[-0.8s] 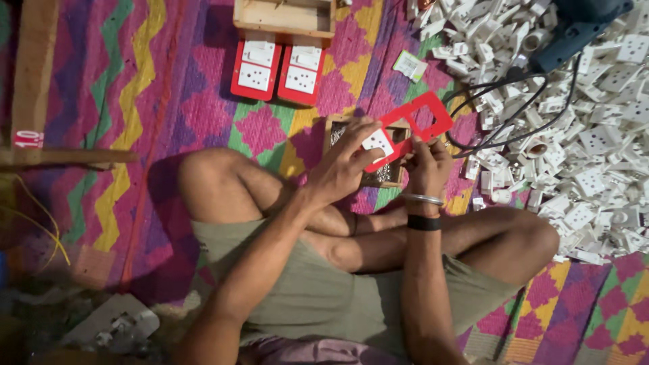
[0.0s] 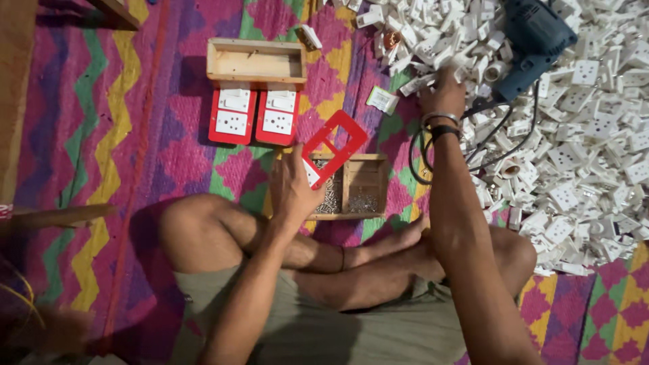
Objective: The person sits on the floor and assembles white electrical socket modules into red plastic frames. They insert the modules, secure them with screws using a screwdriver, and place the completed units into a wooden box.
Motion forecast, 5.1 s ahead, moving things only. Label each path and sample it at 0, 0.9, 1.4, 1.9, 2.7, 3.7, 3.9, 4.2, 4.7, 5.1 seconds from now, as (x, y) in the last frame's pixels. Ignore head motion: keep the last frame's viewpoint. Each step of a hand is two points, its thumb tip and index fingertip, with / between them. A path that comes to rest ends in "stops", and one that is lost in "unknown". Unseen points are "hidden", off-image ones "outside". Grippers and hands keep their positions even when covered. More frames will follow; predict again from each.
red plastic frame with white socket: (327, 154) (340, 158) (349, 162) (342, 155) (357, 169) (356, 173) (346, 157) (334, 150) (338, 152) (344, 159)
white switch module: hidden (421, 86) (342, 166) (331, 159) (348, 173) (350, 175) (334, 162) (321, 155) (326, 157) (334, 161)
white switch module: hidden hidden hidden hidden (372, 178) (360, 170) (346, 155) (332, 148) (337, 151) (346, 156)
left hand: (322, 178)/(299, 141) (324, 181)/(313, 141) (324, 179)/(326, 143) (331, 181)/(315, 141) (333, 187)/(335, 151) (336, 191)/(337, 154) (332, 180)/(318, 140) (329, 175)/(305, 138) (331, 177)/(310, 139) (330, 181)/(320, 143)
right hand: (420, 82)/(431, 65) (422, 82)/(428, 73) (351, 175)/(351, 164) (400, 103)/(401, 100) (366, 181)/(372, 165) (365, 170)/(368, 164) (379, 172)/(381, 169) (338, 198)/(338, 193) (336, 194)/(342, 192) (362, 176)/(362, 177)

